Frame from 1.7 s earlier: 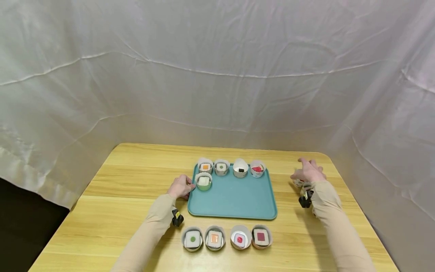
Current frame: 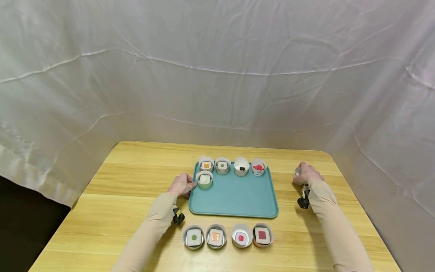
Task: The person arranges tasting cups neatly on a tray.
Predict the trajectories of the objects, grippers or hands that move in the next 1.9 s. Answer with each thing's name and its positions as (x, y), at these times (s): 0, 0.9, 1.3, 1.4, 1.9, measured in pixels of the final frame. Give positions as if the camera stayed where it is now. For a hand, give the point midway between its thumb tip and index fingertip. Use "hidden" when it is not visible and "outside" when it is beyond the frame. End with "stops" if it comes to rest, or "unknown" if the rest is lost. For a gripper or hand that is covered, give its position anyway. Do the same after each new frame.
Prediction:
white patterned cup with red-dot sushi piece: (301, 175) (298, 171) (295, 170) (294, 169) hidden
right hand: (299, 176) (295, 169) stops

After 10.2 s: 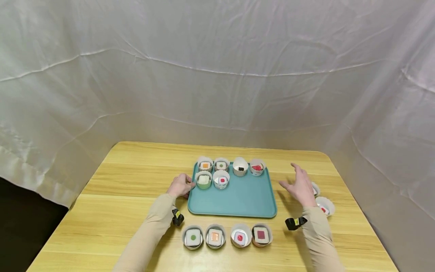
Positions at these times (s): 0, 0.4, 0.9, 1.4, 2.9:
right hand: (287, 172) (301, 179) (305, 184) (305, 188) (309, 185)

